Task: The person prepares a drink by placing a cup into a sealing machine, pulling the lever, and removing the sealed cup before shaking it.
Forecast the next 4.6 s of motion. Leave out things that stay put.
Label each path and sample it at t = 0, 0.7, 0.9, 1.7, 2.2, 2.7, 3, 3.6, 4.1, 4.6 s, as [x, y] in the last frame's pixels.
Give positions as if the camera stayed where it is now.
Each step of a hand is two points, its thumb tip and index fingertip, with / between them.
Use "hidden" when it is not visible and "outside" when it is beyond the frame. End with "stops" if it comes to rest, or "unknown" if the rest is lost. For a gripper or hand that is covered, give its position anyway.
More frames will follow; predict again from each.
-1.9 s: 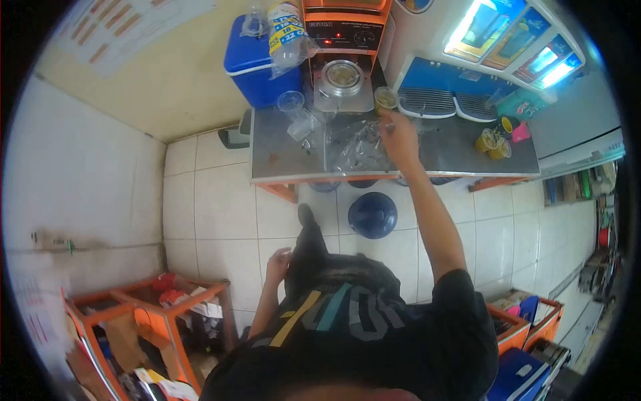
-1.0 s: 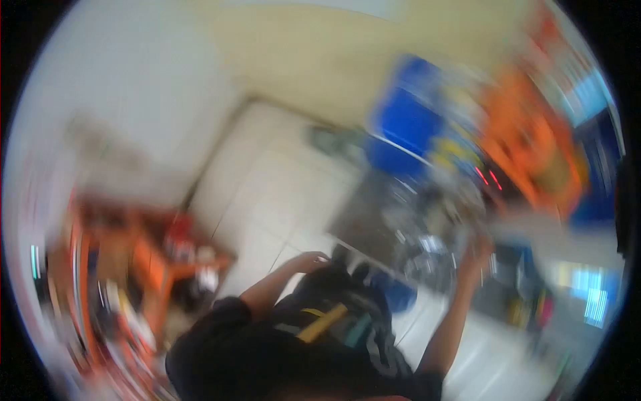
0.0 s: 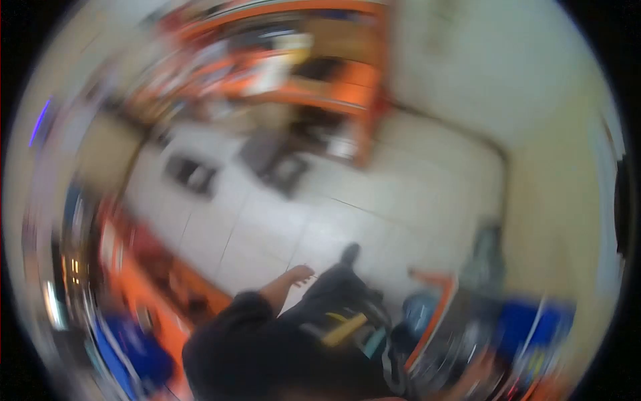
left hand: [314, 273]/[312, 275] [396, 252]/[403, 249] [398, 272]/[404, 270] [350, 261]/[354, 260] [354, 264]/[357, 260] [321, 274]/[319, 269] [292, 300]/[291, 297] [350, 269]/[346, 268] [399, 274]/[395, 274] [441, 337]/[446, 335]
right hand: [485, 350]/[487, 348] outside outside outside outside [479, 361]/[488, 357] [474, 343]/[484, 337] [383, 348]/[386, 346] [350, 348]/[343, 344] [394, 369]/[386, 366]

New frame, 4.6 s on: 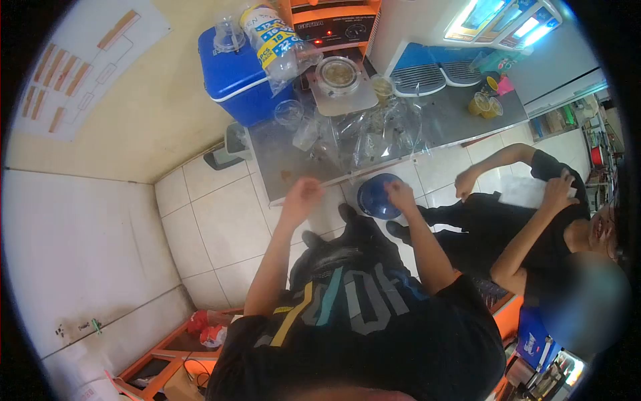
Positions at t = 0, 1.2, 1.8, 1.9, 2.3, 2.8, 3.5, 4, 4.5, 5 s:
clear plastic sealing film: [359, 132] [351, 123] stops
left hand: [322, 192]/[316, 183] [334, 86]/[318, 92] [335, 97]/[324, 100] [330, 97]/[323, 99] [332, 85]/[333, 87] [328, 73]/[334, 83] [340, 99]/[343, 109] [345, 115]/[341, 118] [345, 113]/[343, 116] [348, 128]/[339, 106]
right hand: [385, 184]/[388, 190] [364, 72]/[366, 80] [354, 73]/[353, 81] [356, 72]/[355, 81] [357, 70]/[359, 82] [352, 62]/[356, 75] [367, 77]/[370, 93] [369, 92]/[372, 105] [362, 79]/[362, 90] [363, 90]/[363, 102]

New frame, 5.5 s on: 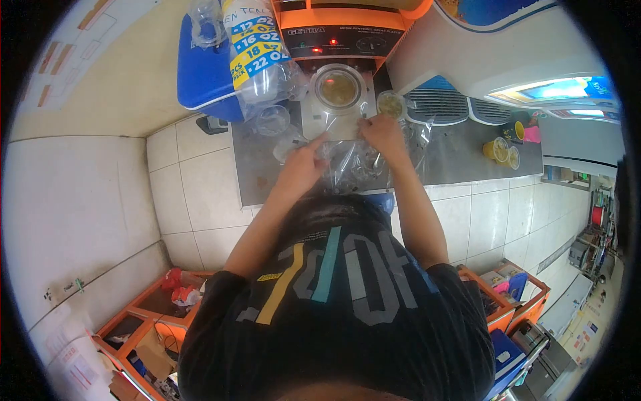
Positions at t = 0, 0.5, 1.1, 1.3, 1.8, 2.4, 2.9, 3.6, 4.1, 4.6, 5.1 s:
clear plastic cup of tea: [338, 88] [338, 88] [338, 88] [338, 88] [338, 88] [338, 88] [335, 72] [335, 66] stops
metal sliding cup tray: [338, 118] [338, 118] [338, 118] [338, 118] [338, 118] [339, 118] [337, 102] [336, 86] stops
clear plastic sealing film: [344, 145] [355, 143] [355, 144] [356, 143] [354, 141] [341, 144] [343, 129] [343, 116] [339, 125] [339, 139] [338, 140]
left hand: [326, 162]/[326, 134] [355, 162]/[353, 132] [353, 172]/[353, 140] [355, 169]/[355, 135] [350, 172]/[353, 143] [322, 148]/[321, 148] [319, 127]/[321, 124] [326, 112]/[322, 114] [319, 117]/[313, 119] [318, 135]/[307, 125] [319, 138]/[315, 130]
right hand: [360, 122]/[370, 129] [360, 122]/[371, 133] [361, 145]/[360, 148] [364, 145]/[363, 148] [362, 141]/[359, 142] [362, 142]/[360, 142] [358, 127]/[360, 128] [362, 111]/[363, 110] [362, 104]/[358, 117] [359, 122]/[355, 131] [360, 125]/[357, 133]

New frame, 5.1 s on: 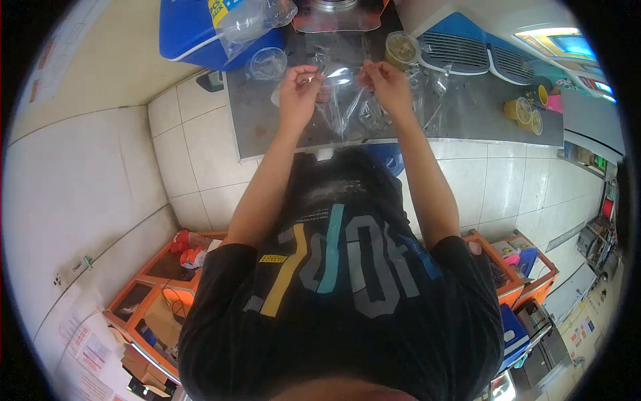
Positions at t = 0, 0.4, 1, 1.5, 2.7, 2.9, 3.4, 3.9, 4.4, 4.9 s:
metal sliding cup tray: [337, 19] [337, 19] [337, 19] [337, 19] [335, 10] stops
clear plastic sealing film: [340, 79] [350, 68] [349, 62] [352, 62] [346, 58] [346, 60] [343, 61] [338, 51] [338, 53] [347, 52]
left hand: [319, 77]/[314, 70] [339, 71]/[333, 59] [328, 41]/[319, 41] [331, 36]/[318, 43] [319, 15]/[322, 18] [316, 15]/[322, 17] [315, 16]/[315, 16] [310, 18]/[308, 21] [310, 29]/[307, 34] [334, 23]/[310, 23]
right hand: [366, 63]/[363, 72] [363, 63]/[365, 70] [362, 57]/[365, 60] [362, 54]/[365, 58] [355, 40]/[357, 44] [352, 41]/[356, 46] [358, 46]/[358, 50] [353, 25]/[357, 27] [356, 34]/[361, 38] [358, 37]/[361, 40]

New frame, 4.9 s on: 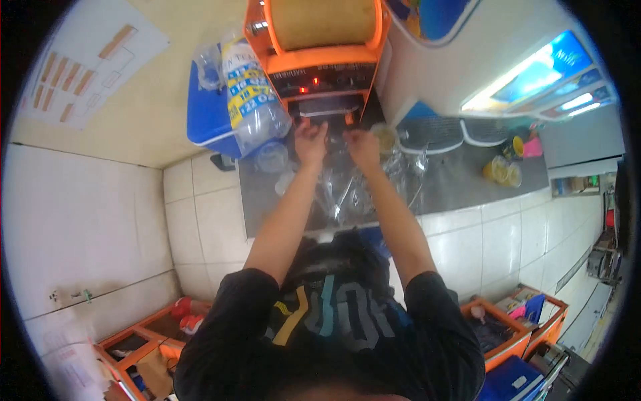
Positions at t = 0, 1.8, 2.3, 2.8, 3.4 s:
clear plastic sealing film: [337, 148] hidden hidden [319, 165] [319, 165]

